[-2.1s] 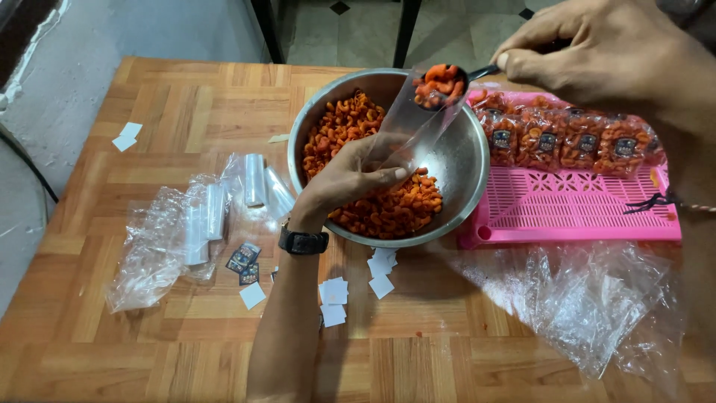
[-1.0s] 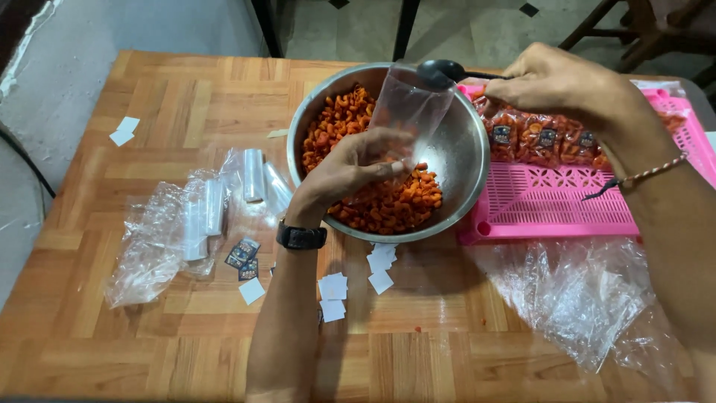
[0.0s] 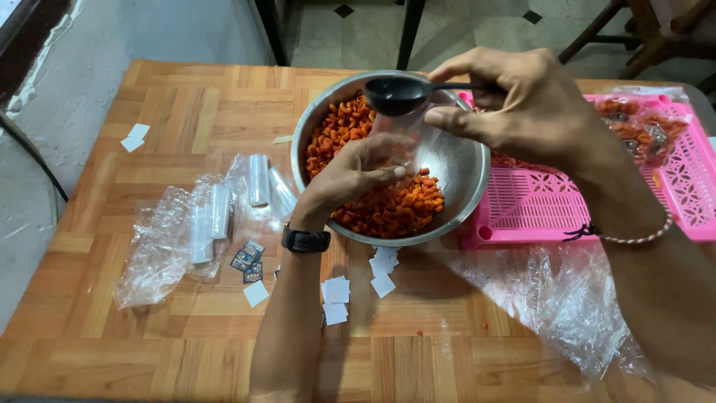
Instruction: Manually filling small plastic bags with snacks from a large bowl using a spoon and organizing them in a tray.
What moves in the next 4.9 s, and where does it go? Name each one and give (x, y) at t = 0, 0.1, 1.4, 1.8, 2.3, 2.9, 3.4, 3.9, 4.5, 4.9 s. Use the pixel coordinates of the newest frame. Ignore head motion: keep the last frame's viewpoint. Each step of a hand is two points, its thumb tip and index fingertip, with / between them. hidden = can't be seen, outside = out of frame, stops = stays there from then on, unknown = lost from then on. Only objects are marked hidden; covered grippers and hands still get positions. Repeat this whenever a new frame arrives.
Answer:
black plastic measuring spoon: (434, 87) (418, 99) (431, 131) (422, 140) (427, 166) (426, 166) (426, 172) (428, 162) (460, 137) (511, 84)
small clear plastic snack bag: (401, 132) (402, 134) (371, 95) (377, 92) (379, 97) (381, 95) (379, 94) (378, 90) (387, 97) (401, 105)
left hand: (406, 174)/(418, 147) (407, 175)/(420, 148) (395, 157)/(401, 123) (401, 160)/(407, 126) (402, 161)/(409, 127) (403, 159)/(411, 127) (402, 160)/(410, 126) (402, 159)/(411, 123) (398, 164)/(407, 132) (400, 171)/(408, 141)
right hand: (434, 125)/(429, 93) (426, 125)/(426, 105) (433, 123)/(445, 120) (423, 139)/(435, 139) (434, 160)/(447, 162) (440, 158)/(444, 162) (434, 165)/(435, 168) (436, 157)/(434, 160) (476, 130)/(472, 135) (529, 76)/(529, 76)

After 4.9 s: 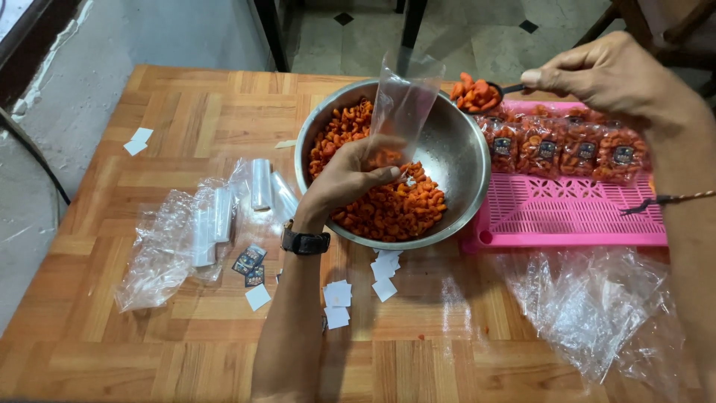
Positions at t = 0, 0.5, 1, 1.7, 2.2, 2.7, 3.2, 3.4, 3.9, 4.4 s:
black plastic measuring spoon: (508, 90) (511, 41) (471, 74) (472, 56) (434, 112) (421, 119) (413, 121) (414, 123) (421, 120) (415, 128)
small clear plastic snack bag: (401, 110) (418, 117) (419, 124) (412, 121) (422, 122) (418, 117) (414, 119) (416, 119) (429, 132) (427, 133)
left hand: (399, 174)/(407, 145) (404, 184)/(414, 152) (409, 186)/(417, 155) (404, 180)/(414, 154) (411, 183)/(417, 154) (417, 170)/(423, 160) (418, 168)/(423, 150) (419, 168)/(427, 155) (422, 167)/(429, 155) (423, 183)/(424, 163)
right hand: (525, 81)/(526, 82) (532, 23)/(537, 44) (485, 61)/(488, 57) (484, 42)/(515, 42) (433, 124)/(435, 71) (418, 100)/(426, 101) (413, 97)/(428, 105) (414, 97)/(422, 102) (419, 92)/(428, 93) (413, 97)/(422, 104)

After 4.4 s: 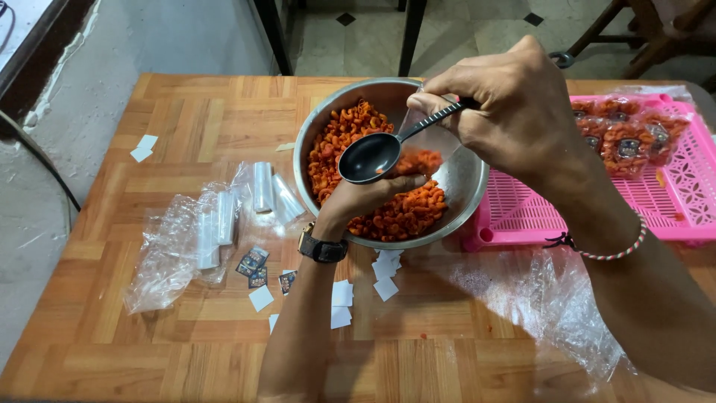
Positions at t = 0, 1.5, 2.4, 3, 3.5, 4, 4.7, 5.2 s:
black plastic measuring spoon: (414, 130) (443, 149) (429, 169) (448, 182) (447, 193) (453, 192) (366, 167) (417, 167)
small clear plastic snack bag: (427, 134) (406, 112) (393, 105) (388, 105) (386, 103) (386, 102) (338, 90) (356, 100)
left hand: (426, 184)/(426, 164) (419, 165)/(423, 145) (407, 153)/(411, 135) (405, 154)/(410, 140) (404, 151)/(408, 136) (405, 148)/(408, 133) (365, 134)/(366, 111) (379, 138)/(382, 117)
right hand: (411, 100)/(420, 106) (444, 147)/(453, 146) (443, 156)/(442, 173) (449, 182)/(475, 178) (449, 187)/(466, 190) (457, 186)/(474, 187) (375, 168)/(376, 158) (431, 173)/(431, 167)

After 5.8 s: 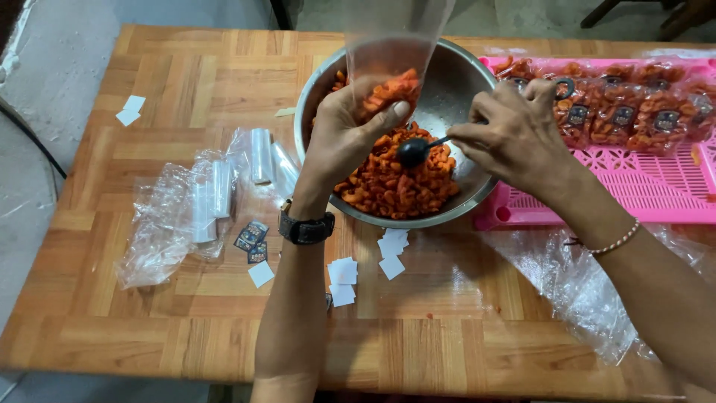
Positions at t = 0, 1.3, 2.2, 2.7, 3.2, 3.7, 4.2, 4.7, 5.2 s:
black plastic measuring spoon: (437, 142) (449, 144) (436, 148) (422, 155) (408, 156) (415, 149) (497, 107) (566, 17) (533, 12)
small clear plastic snack bag: (389, 58) (411, 57) (407, 55) (408, 53) (405, 47) (365, 40) (381, 47) (424, 82) (438, 91)
left hand: (405, 108)/(409, 84) (417, 113)/(420, 99) (416, 113)/(417, 94) (416, 112)/(418, 93) (415, 108)/(417, 90) (395, 94)/(393, 73) (392, 108)/(396, 91) (415, 135)/(420, 110) (423, 142)/(429, 127)
right hand: (456, 149)/(454, 140) (458, 141)/(471, 146) (440, 136)/(460, 154) (422, 149)/(432, 152) (414, 150)/(420, 152) (420, 142)/(427, 153) (526, 103)/(524, 121) (604, 10)/(588, 33) (564, 4)/(566, 20)

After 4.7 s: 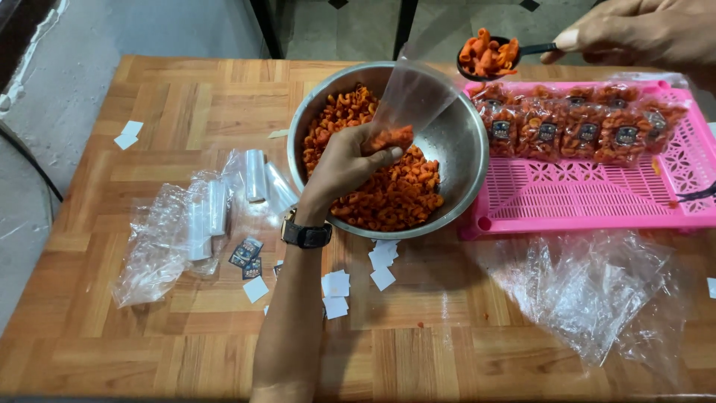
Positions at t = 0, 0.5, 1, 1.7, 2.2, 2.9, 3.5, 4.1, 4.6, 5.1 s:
black plastic measuring spoon: (530, 49) (500, 46) (456, 76) (459, 18) (456, 124) (435, 182) (433, 181) (412, 186) (459, 150) (524, 40)
small clear plastic snack bag: (408, 106) (421, 114) (419, 113) (394, 96) (361, 84) (373, 93) (376, 95) (372, 94) (377, 93) (406, 107)
left hand: (402, 154)/(406, 132) (409, 161)/(414, 147) (413, 162)/(421, 141) (409, 155)/(418, 139) (388, 135)/(392, 116) (395, 135)/(394, 116) (396, 136)/(396, 113) (395, 133)/(394, 113) (392, 139)/(394, 123) (408, 161)/(411, 142)
right hand: (561, 44)/(550, 63) (526, 39)/(530, 52) (477, 67)/(482, 63) (502, 16)/(513, 40) (471, 127)/(479, 122) (447, 173)/(473, 183) (446, 172)/(446, 176) (427, 179)/(425, 183) (481, 145)/(475, 151) (549, 55)/(562, 67)

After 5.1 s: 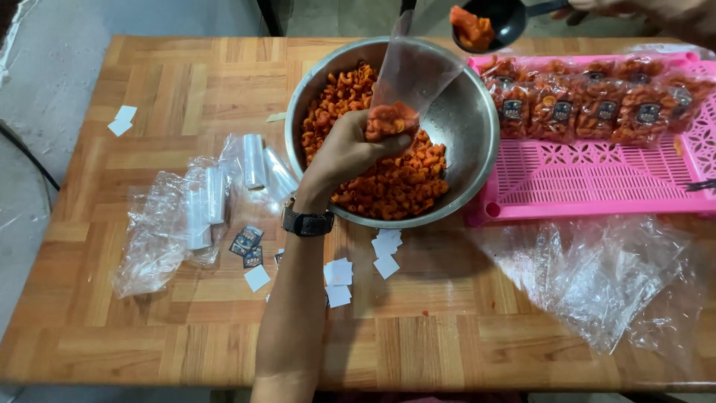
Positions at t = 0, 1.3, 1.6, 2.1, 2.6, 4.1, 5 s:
black plastic measuring spoon: (537, 10) (444, 148) (479, 166) stops
small clear plastic snack bag: (407, 87) (390, 83) (403, 66) (459, 59) (470, 58) (495, 102) (516, 118)
left hand: (410, 145)/(413, 125) (413, 128)/(421, 122) (424, 123)/(434, 121) (456, 129)/(455, 99) (459, 122)/(453, 97) (474, 138)/(476, 113) (478, 162)/(482, 144)
right hand: (564, 27)/(578, 40) (439, 136)/(444, 137) (460, 107)/(448, 97) (445, 128)/(442, 112) (464, 114)/(463, 98) (514, 95)/(503, 100) (608, 88)/(600, 118)

